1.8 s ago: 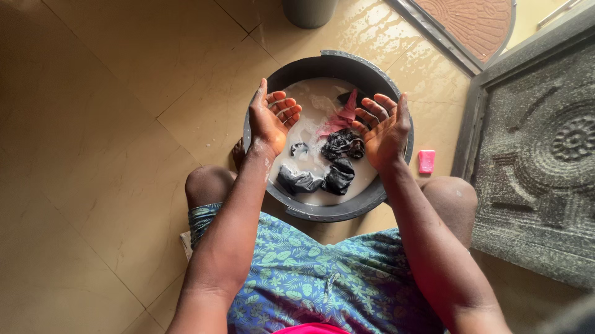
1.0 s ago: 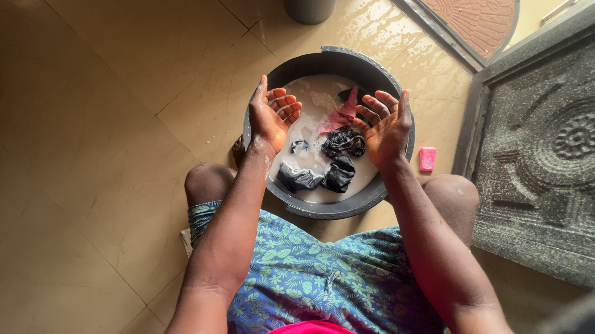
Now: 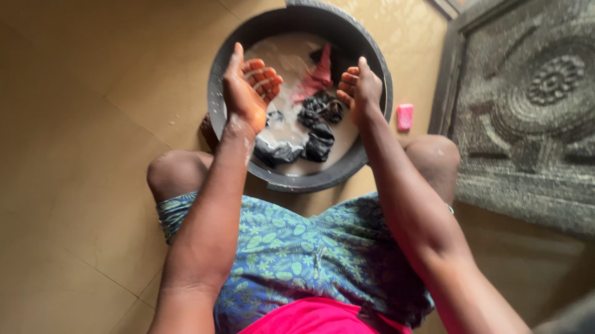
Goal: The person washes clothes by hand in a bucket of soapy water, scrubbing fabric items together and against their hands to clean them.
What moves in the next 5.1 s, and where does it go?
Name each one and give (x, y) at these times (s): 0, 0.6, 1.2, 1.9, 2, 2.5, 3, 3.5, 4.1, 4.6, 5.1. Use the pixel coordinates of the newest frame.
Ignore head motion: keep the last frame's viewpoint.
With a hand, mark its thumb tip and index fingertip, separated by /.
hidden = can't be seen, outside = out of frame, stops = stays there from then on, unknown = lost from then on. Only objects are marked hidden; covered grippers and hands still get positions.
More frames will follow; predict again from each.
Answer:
dark gray sock: (326, 108) (319, 104) (305, 104) (302, 96) (302, 101) (294, 91) (282, 107) (296, 97) (292, 100) (296, 97) (300, 97)
left hand: (233, 47)/(258, 64) (248, 53)/(262, 70) (304, 67)/(324, 86) (297, 81)/(312, 87) (297, 83)/(310, 87) (281, 81)/(295, 78) (278, 66)/(294, 68) (286, 75)/(302, 79) (285, 64)/(302, 65) (303, 80)/(303, 73) (305, 83)/(306, 80)
right hand: (364, 55)/(350, 68) (322, 95)/(324, 93) (297, 118)/(301, 118) (292, 106)/(297, 102) (288, 113)/(288, 95) (289, 97)/(306, 106) (278, 132)/(287, 134) (309, 85)/(313, 90) (292, 106)/(295, 95) (293, 106)/(293, 112) (313, 89)/(314, 92)

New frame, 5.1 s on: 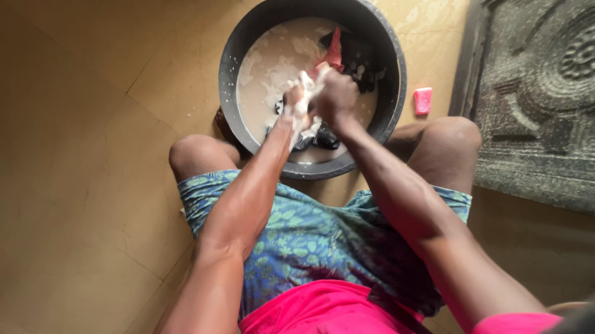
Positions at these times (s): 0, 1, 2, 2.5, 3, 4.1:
dark gray sock: (311, 88) (317, 85) (309, 71) (317, 70) (314, 68) (310, 84)
left hand: (316, 78)/(317, 75) (314, 69)/(320, 74) (300, 41)/(307, 43) (312, 61)/(306, 33) (331, 69)/(324, 46) (309, 61)/(306, 56)
right hand: (324, 83)/(325, 86) (327, 66)/(315, 75) (319, 70)/(311, 77) (328, 61)/(323, 63) (334, 54)/(335, 54) (326, 66)/(326, 60)

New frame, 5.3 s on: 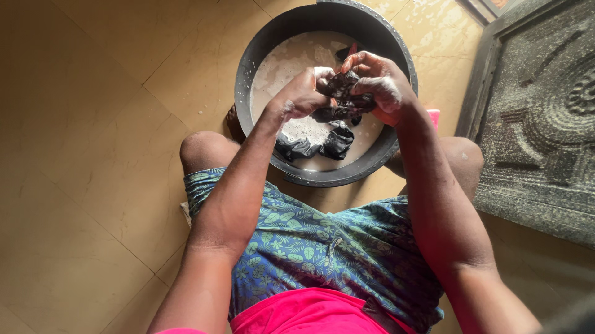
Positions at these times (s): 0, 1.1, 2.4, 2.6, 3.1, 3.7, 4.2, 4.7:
dark gray sock: (342, 93) (360, 59) (329, 57) (327, 54) (335, 58) (327, 61) (332, 91) (318, 91)
left hand: (338, 103)/(345, 84) (346, 99)/(357, 83) (303, 45)/(315, 31) (299, 42)/(302, 29) (313, 49)/(312, 24) (299, 44)/(310, 43) (316, 76)/(318, 91) (316, 72)/(323, 82)
right hand: (355, 92)/(347, 67) (389, 56)/(379, 10) (348, 62)/(341, 77) (349, 63)/(350, 71) (370, 46)/(350, 72) (343, 73)/(352, 65) (349, 81)/(349, 78) (326, 75)/(326, 88)

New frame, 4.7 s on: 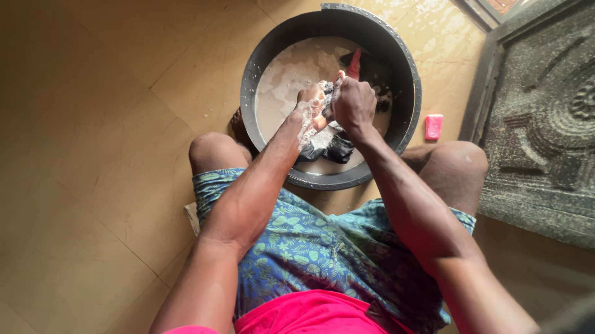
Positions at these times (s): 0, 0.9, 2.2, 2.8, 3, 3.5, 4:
dark gray sock: (328, 96) (331, 76) (342, 89) (323, 89) (333, 81) (337, 82) (327, 71)
left hand: (327, 76)/(333, 87) (331, 66)/(341, 77) (334, 62)/(344, 77) (321, 54)/(338, 64) (328, 62)/(343, 72) (323, 59)/(337, 69) (301, 54)/(315, 61)
right hand: (337, 80)/(336, 93) (334, 89)/(348, 79) (359, 68)/(356, 80) (323, 104)/(327, 104) (343, 75)/(342, 82) (346, 87)/(341, 93) (337, 91)/(327, 100)

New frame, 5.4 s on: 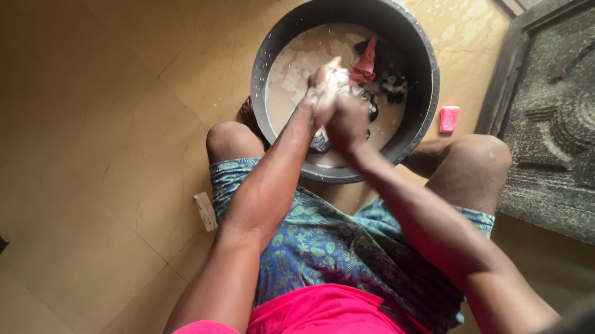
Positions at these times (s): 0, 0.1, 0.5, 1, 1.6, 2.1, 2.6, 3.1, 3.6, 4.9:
dark gray sock: (336, 83) (338, 85) (351, 79) (359, 59) (341, 82) (335, 92) (329, 76) (326, 78) (337, 77) (339, 68)
left hand: (340, 54)/(345, 72) (343, 60)/(348, 75) (353, 65)/(359, 76) (364, 77)/(364, 72) (313, 37)/(315, 38) (328, 41)/(326, 46) (336, 47)/(349, 61) (336, 64)/(349, 75) (334, 64)/(348, 74) (329, 58)/(346, 62)
right hand: (334, 99)/(334, 103) (350, 84)/(355, 87) (366, 72)/(364, 74) (370, 63)/(352, 74) (338, 97)/(339, 87) (350, 67)/(344, 57) (337, 95)/(334, 77) (334, 87)/(343, 84) (333, 84)/(343, 77) (332, 87)/(333, 81)

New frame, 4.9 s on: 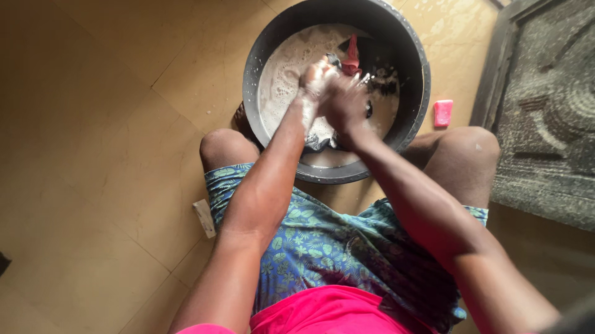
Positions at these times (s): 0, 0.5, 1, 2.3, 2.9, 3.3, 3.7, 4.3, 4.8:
dark gray sock: (331, 69) (327, 67) (327, 66) (326, 81) (323, 78) (331, 83) (326, 85) (333, 83) (332, 85)
left hand: (321, 59)/(337, 63) (318, 51)/(337, 54) (308, 45)/(338, 55) (316, 53)/(332, 64) (320, 52)/(332, 64) (322, 55)/(332, 65) (327, 56)/(335, 66) (326, 56)/(332, 64) (318, 48)/(327, 65)
right hand: (326, 88)/(327, 81) (317, 88)/(330, 82) (325, 79)/(335, 66) (327, 87)/(334, 85) (331, 65)/(335, 75) (337, 74)/(335, 83) (331, 88)/(330, 91) (352, 53)/(350, 66) (332, 65)/(334, 85)

